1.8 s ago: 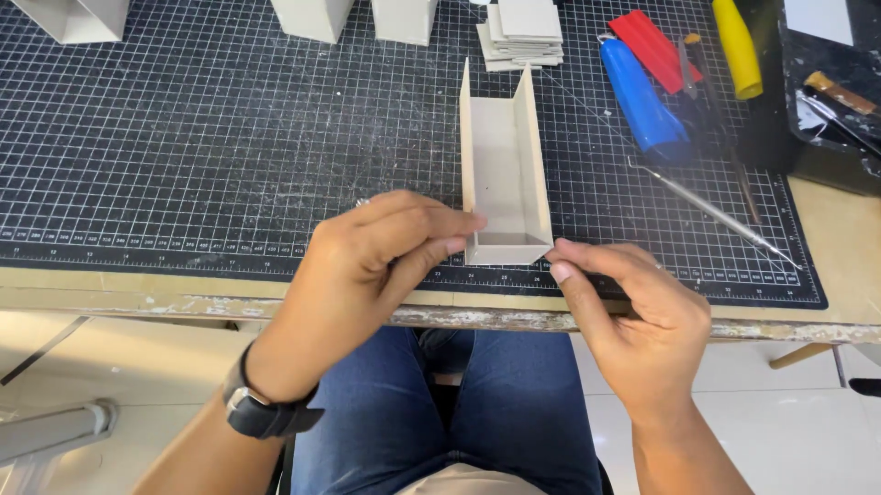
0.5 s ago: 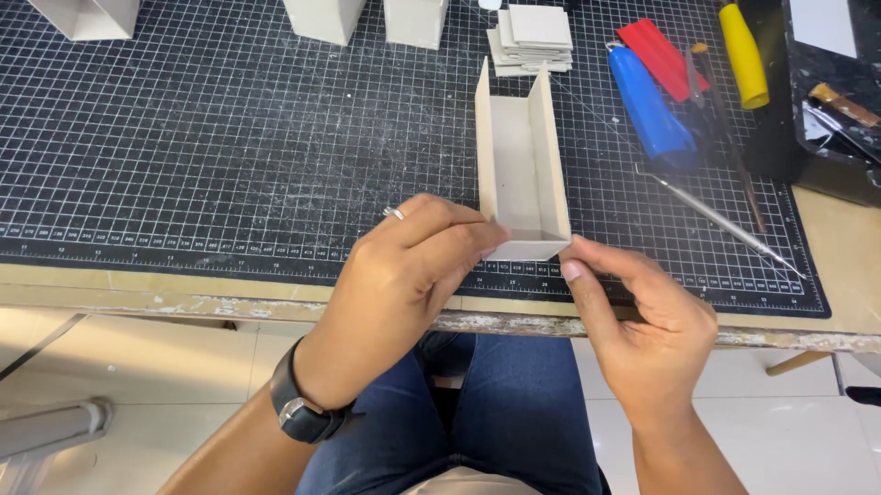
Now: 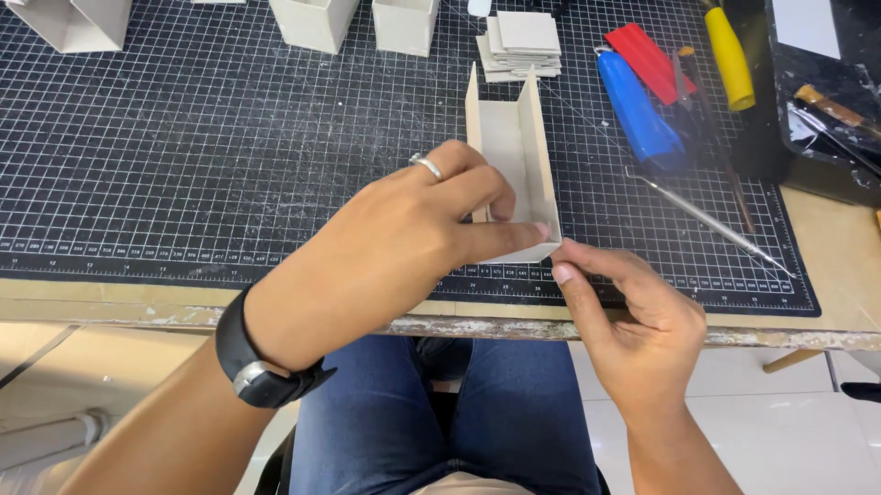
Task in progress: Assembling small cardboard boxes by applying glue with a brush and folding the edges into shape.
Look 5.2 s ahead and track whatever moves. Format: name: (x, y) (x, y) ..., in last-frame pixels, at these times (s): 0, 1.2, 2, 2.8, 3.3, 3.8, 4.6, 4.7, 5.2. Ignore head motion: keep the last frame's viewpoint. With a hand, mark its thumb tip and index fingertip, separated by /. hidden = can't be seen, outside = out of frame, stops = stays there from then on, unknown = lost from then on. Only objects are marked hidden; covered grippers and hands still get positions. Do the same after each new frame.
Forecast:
long open grey cardboard box: (512, 170) (512, 171) (513, 169) (513, 168) (515, 167) (514, 168) (518, 169) (514, 171) (510, 189)
left hand: (482, 233)/(538, 230) (482, 233)/(545, 251) (497, 252)/(544, 248) (464, 220)/(547, 246) (482, 228)/(549, 248) (482, 237)/(546, 248) (504, 245)/(544, 248) (502, 242)/(547, 246) (527, 268)/(600, 225)
right hand: (560, 269)/(567, 249) (561, 273)/(563, 251) (559, 272)/(565, 249) (558, 271)/(565, 247) (556, 276)/(565, 246) (557, 280)/(564, 247) (554, 285)/(565, 248) (555, 284)/(566, 247) (623, 274)/(632, 238)

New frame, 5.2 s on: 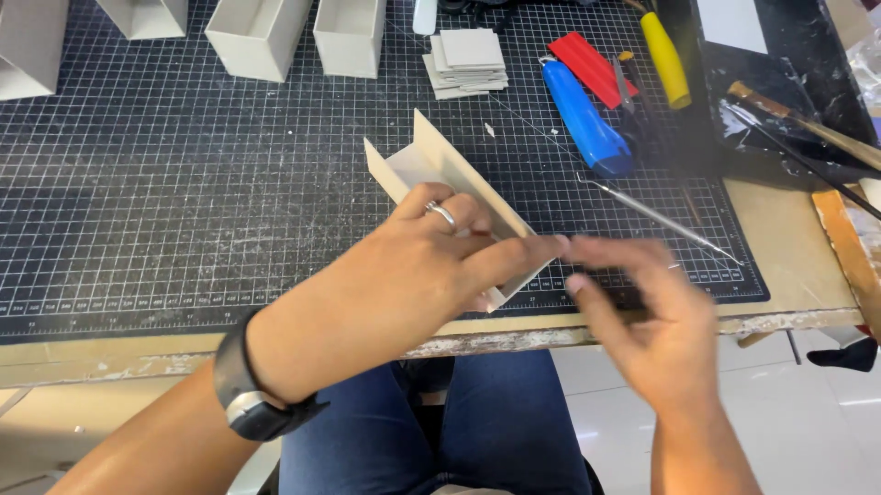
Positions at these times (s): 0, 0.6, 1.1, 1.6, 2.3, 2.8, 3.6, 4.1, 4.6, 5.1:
long open grey cardboard box: (461, 206) (475, 239) (501, 257) (483, 290) (472, 226) (459, 207) (441, 233) (445, 241) (468, 246) (480, 244)
silver double-ended pick tool: (658, 217) (662, 219) (703, 194) (814, 217) (745, 199) (567, 158) (520, 182) (528, 193) (539, 207) (539, 205)
left hand: (486, 282)/(550, 236) (433, 257)/(486, 221) (489, 326)/(552, 259) (455, 255)/(492, 190) (508, 196)/(515, 216) (438, 308)/(427, 232) (420, 322)/(363, 221) (434, 314)/(389, 214) (483, 342)/(447, 265) (425, 329)/(443, 280)
right hand: (581, 278)/(585, 243) (639, 203)/(647, 204) (706, 196)/(715, 197) (799, 205)/(810, 198) (792, 181)/(786, 147) (574, 138)/(594, 123) (515, 189)/(533, 149) (526, 180)/(543, 148) (540, 200)/(551, 161) (540, 201)/(548, 160)

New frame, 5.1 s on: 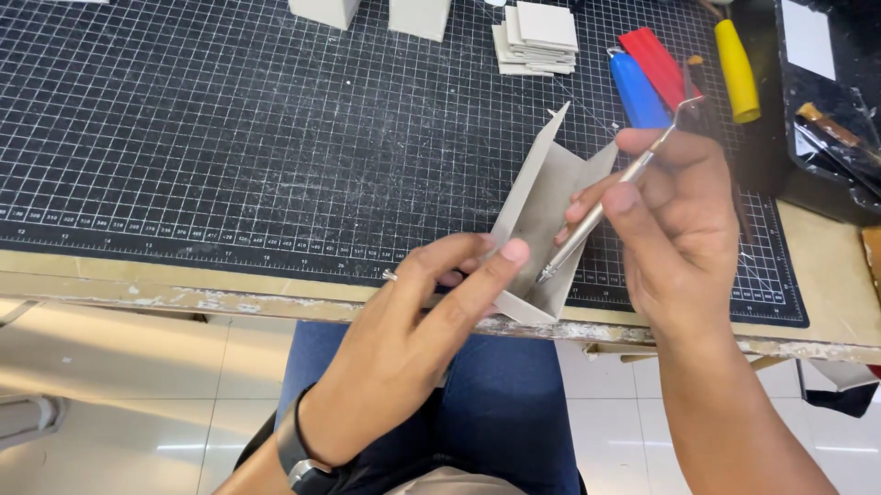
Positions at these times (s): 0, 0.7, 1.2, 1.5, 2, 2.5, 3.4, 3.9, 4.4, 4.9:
long open grey cardboard box: (551, 223) (524, 213) (510, 213) (510, 215) (512, 218) (509, 216) (493, 206) stops
silver double-ended pick tool: (614, 193) (608, 191) (597, 190) (596, 191) (593, 187) (589, 184) (592, 167) stops
left hand: (472, 304)/(512, 254) (495, 291)/(448, 203) (488, 303)/(443, 235) (468, 298)/(430, 218) (475, 296)/(462, 242) (487, 327)/(466, 290) (462, 309)/(446, 276) stops
right hand: (617, 188)/(630, 148) (603, 184)/(643, 148) (601, 177)/(632, 150) (590, 179)/(625, 149) (580, 179)/(616, 156) (579, 171)/(614, 150) (580, 162)/(617, 140) (577, 164)/(613, 140) (573, 165)/(610, 141) (580, 161)/(612, 140)

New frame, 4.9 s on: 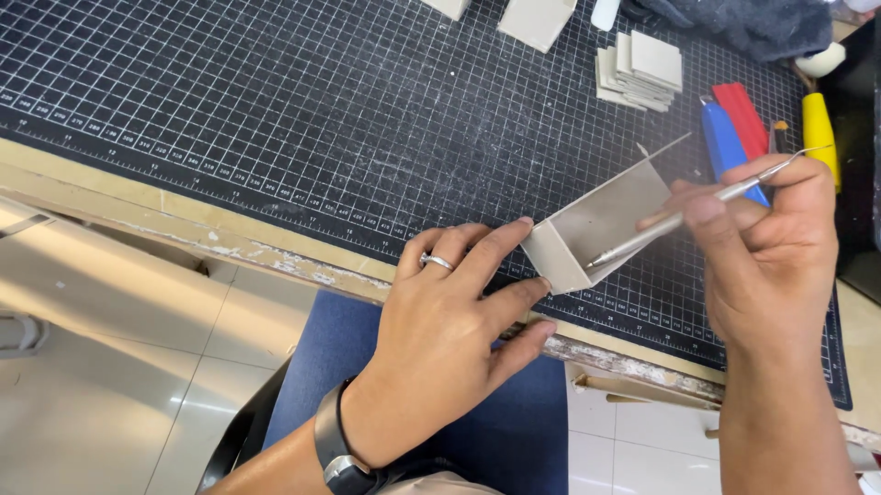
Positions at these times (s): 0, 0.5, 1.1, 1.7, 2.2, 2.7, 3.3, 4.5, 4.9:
silver double-ended pick tool: (702, 206) (696, 210) (695, 210) (697, 212) (701, 209) (722, 204) (710, 212) (698, 216) (700, 216)
right hand: (699, 196)/(736, 183) (690, 201)/(739, 188) (688, 204)/(733, 186) (701, 198)/(730, 191) (701, 199)/(751, 184) (758, 191)/(786, 176) (747, 197)/(770, 182) (700, 213)/(737, 196) (719, 201)/(752, 188)

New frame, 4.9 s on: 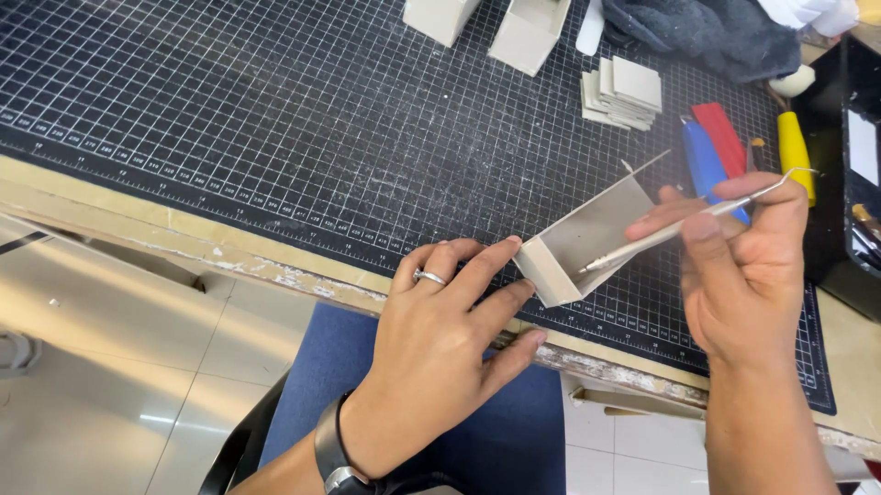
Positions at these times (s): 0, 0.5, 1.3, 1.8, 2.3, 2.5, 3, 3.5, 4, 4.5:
long open grey cardboard box: (593, 238) (605, 241) (620, 240) (628, 242) (646, 244) (654, 245) (645, 248) (646, 246) stops
silver double-ended pick tool: (683, 227) (713, 219) (824, 253) (822, 289) (799, 288) (768, 254) (771, 277) stops
left hand: (544, 329)/(529, 287) (544, 330)/(516, 256) (527, 270)/(550, 189) (472, 244)/(537, 192) (558, 279)/(597, 254) (577, 305)/(613, 270) (604, 323)/(630, 296) (598, 322)/(617, 302) (600, 329)/(626, 295) (584, 322)/(625, 286)
right hand: (700, 213)/(730, 201) (747, 208)/(781, 202) outside/(852, 251) (858, 265)/(880, 262) (817, 258)/(849, 215) (760, 254)/(785, 223) (658, 349)/(686, 331) (649, 341)/(667, 337) stops

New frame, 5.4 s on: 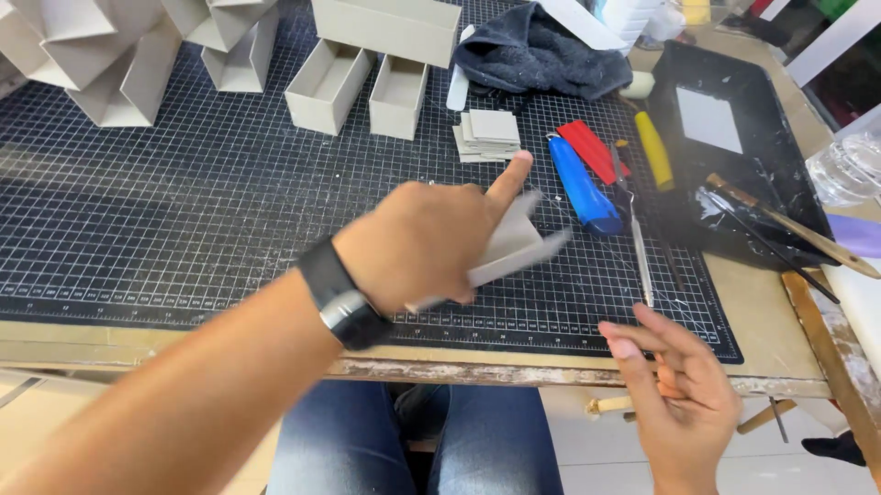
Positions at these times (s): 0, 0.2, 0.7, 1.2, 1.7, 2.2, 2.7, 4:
small grey cardboard square: (493, 125) (493, 125) (495, 121) (497, 117) (564, 102) (597, 220) (581, 255) (499, 315)
thin black glue brush: (774, 249) (774, 249) (774, 249) (774, 249) (774, 249) (822, 245) (847, 241) (681, 390)
left hand: (469, 297)/(526, 161) (446, 230)/(541, 198) (490, 168)/(584, 149) (478, 147)/(519, 82) (556, 135)/(577, 86) (588, 223)/(606, 178) (578, 250)/(589, 246) (506, 316)/(517, 314)
right hand: (619, 343)/(638, 311) (636, 345)/(655, 313) (629, 350)/(650, 315) (688, 340)/(715, 311) (801, 319)/(852, 340) (832, 228)/(812, 224) (880, 234)/(842, 239) (755, 411)/(698, 392)

